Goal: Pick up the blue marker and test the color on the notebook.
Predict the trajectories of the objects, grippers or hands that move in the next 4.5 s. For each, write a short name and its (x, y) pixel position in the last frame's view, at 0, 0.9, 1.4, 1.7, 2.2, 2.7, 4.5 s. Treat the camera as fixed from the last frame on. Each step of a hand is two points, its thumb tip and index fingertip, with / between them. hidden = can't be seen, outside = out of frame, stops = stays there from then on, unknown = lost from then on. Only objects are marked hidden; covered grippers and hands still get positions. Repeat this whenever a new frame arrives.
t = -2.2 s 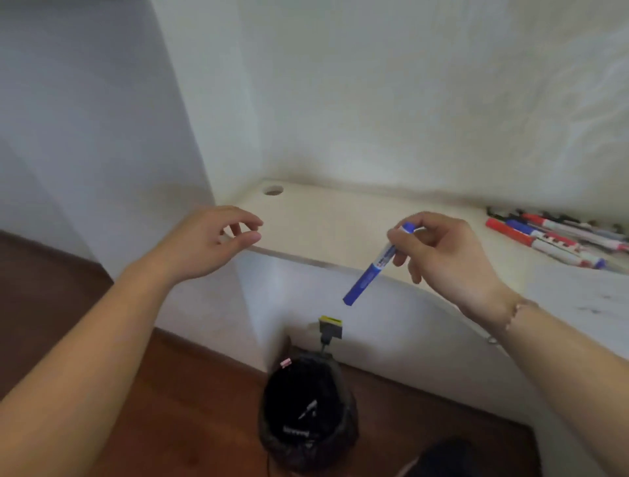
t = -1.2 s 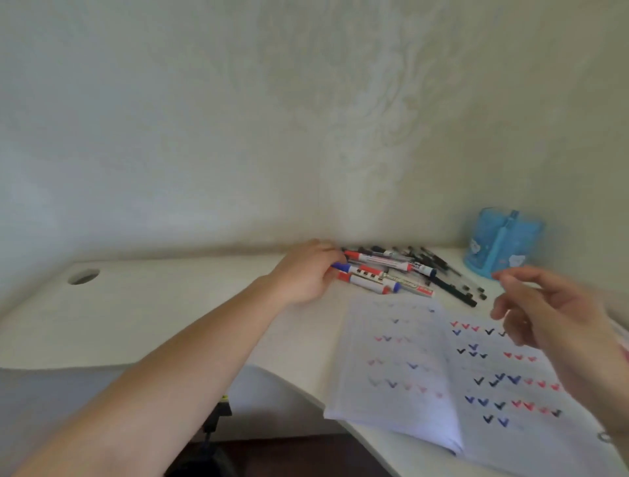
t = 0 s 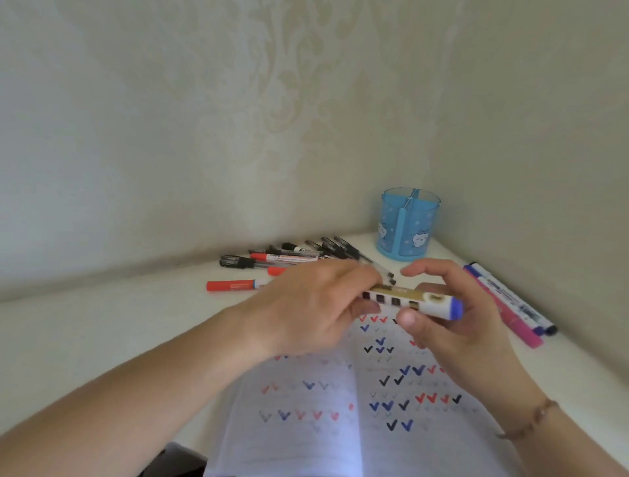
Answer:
blue-capped marker with gold label: (398, 298) (506, 382) (502, 398) (505, 396) (482, 359) (451, 353) (479, 304)
orange marker with large Whiteboard lettering: (285, 272) (285, 272) (285, 272) (285, 272) (285, 272) (285, 272) (302, 274)
left hand: (378, 297)/(371, 284) (378, 304)/(393, 283) (391, 329)/(397, 316) (390, 327)/(403, 312) (396, 333)/(398, 317) (405, 344)/(412, 328) (295, 272)/(300, 264)
right hand: (397, 318)/(400, 278) (441, 385)/(482, 396) (439, 392)/(484, 416) (438, 389)/(486, 416) (492, 364)/(452, 340) (467, 362)/(449, 347) (493, 319)/(496, 312)

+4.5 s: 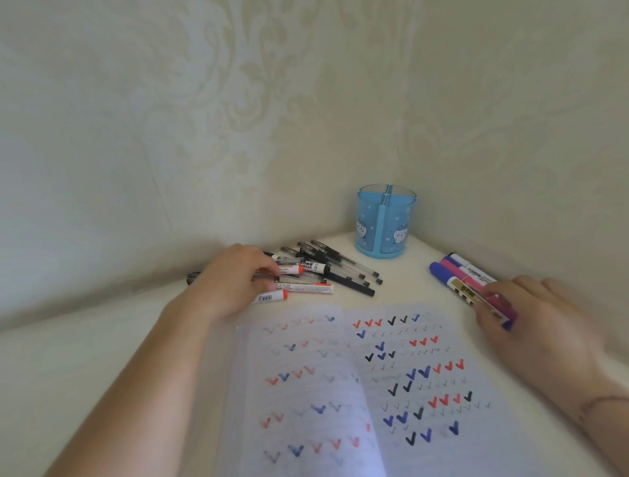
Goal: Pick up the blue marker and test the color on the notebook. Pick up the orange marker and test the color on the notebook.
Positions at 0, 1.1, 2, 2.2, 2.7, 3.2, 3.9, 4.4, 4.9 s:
orange marker with large Whiteboard lettering: (288, 285) (492, 425) (548, 392) (550, 393) (529, 368) (476, 369) (446, 351) (462, 300) (458, 298)
orange marker with half-orange, half-white barrel: (255, 298) (255, 298) (255, 298) (255, 298) (255, 298) (255, 298) (255, 298) (235, 321) (255, 266)
left hand: (277, 283)/(282, 274) (428, 394)/(439, 376) (396, 336)/(422, 303) (398, 340)/(425, 302) (410, 359)/(408, 329) (426, 370)/(427, 344) (415, 353)/(412, 325) (247, 324)/(238, 294) (243, 272)/(240, 275)

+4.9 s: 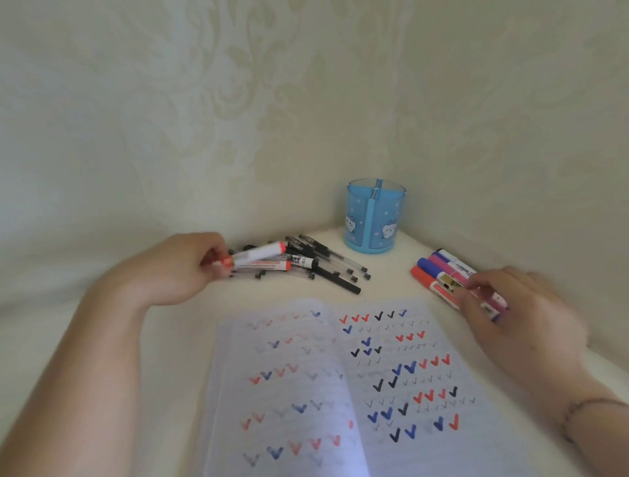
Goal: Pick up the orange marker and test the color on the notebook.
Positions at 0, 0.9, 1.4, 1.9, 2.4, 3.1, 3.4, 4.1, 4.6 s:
orange marker with large Whiteboard lettering: (444, 293) (438, 305) stops
orange marker with half-orange, half-white barrel: (238, 259) (448, 385) (515, 359) (551, 376) (552, 373) (513, 350) (483, 350) (467, 351) (468, 301)
left hand: (226, 265)/(223, 268) (412, 387)/(404, 365) (345, 307)/(379, 275) (367, 343)/(359, 305) (367, 338)/(363, 310) (401, 338)/(392, 315) (406, 346)/(398, 321) (400, 330)/(398, 323) (265, 269)/(270, 249)
right hand: (465, 287)/(469, 290) (425, 379)/(420, 363) (532, 387)/(506, 360) (480, 362)/(542, 401) (482, 363)/(536, 396) (547, 366)/(509, 343) (527, 372)/(485, 345) (477, 378)/(458, 337) (469, 308)/(482, 310)

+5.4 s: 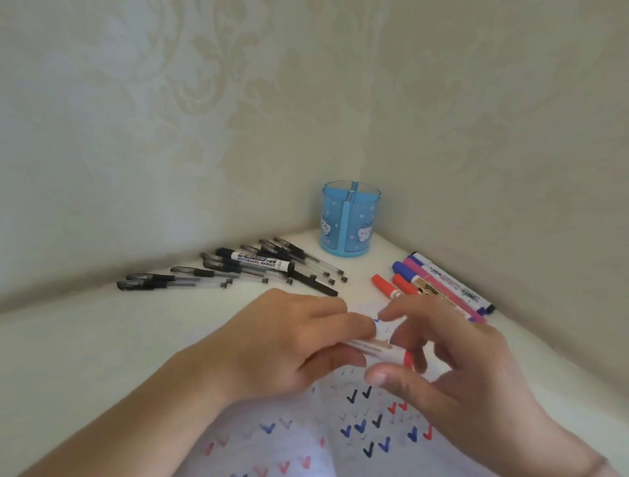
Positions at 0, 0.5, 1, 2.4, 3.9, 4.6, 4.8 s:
orange-capped marker with white barrel: (362, 346) (407, 357) (413, 380) (543, 389) (400, 355) (446, 280) (436, 274)
left hand: (364, 343)/(370, 320) (377, 349)/(358, 349) (383, 373)/(374, 378) (341, 352)/(352, 326) (360, 341)/(367, 329) (283, 283)/(274, 289) (254, 276)/(245, 283)
right hand: (369, 370)/(376, 315) (389, 377)/(399, 370) (389, 381)/(410, 390) (468, 373)/(520, 406) (411, 363)/(387, 340) (452, 282)/(459, 286) (424, 264)/(432, 265)

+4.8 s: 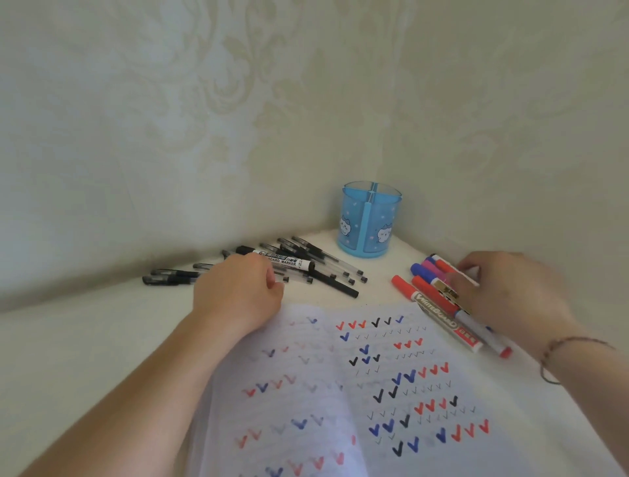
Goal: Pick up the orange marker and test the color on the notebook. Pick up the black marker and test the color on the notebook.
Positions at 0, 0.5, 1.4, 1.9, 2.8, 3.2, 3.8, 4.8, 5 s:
orange-capped marker with white barrel: (462, 277) (474, 295) stops
black-capped whiteboard marker: (276, 259) (279, 259) (446, 356) (461, 383) (492, 439) (474, 384) (453, 377) (490, 277) (475, 289)
left hand: (278, 274)/(269, 281) (271, 265)/(260, 269) (408, 364)/(389, 377) (327, 319)/(361, 325) (335, 335)/(356, 341) (371, 360)/(379, 337) (384, 369)/(394, 348) (359, 325)/(350, 309) (342, 315)/(318, 313)
right hand: (448, 266)/(455, 268) (294, 262)/(317, 262) (386, 348)/(414, 359) unknown

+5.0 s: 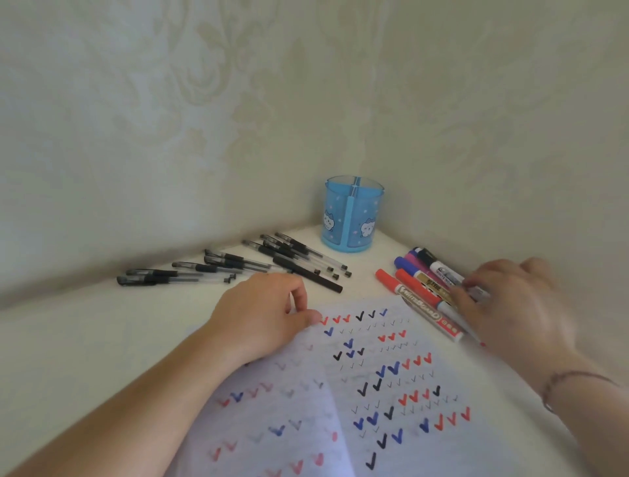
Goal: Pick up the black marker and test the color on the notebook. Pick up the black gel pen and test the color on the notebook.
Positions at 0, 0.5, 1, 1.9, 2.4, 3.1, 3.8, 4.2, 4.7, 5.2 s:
black-capped whiteboard marker: (455, 279) (459, 296) (459, 296) (459, 296) (459, 296) (459, 296) (459, 296) (459, 296) (459, 296) hidden
solid black pen with gold tip: (307, 274) (307, 274) (356, 278) (456, 323) (464, 430) (483, 398) (410, 367) (401, 352) (404, 324) outside
left hand: (325, 310)/(301, 309) (325, 311)/(302, 305) (331, 272)/(332, 282) (365, 311)/(375, 325) (342, 335)/(334, 355) (365, 354)/(380, 341) (392, 364)/(395, 342) (380, 353)/(379, 331) (268, 273)/(263, 273) unknown
right hand: (457, 282)/(463, 287) (326, 280)/(337, 274) (382, 246)/(383, 256) (425, 321)/(452, 320) (401, 424)/(435, 443) (426, 413)/(426, 385) (407, 376)/(415, 362) (432, 353)/(432, 339) (432, 296)/(433, 301) outside

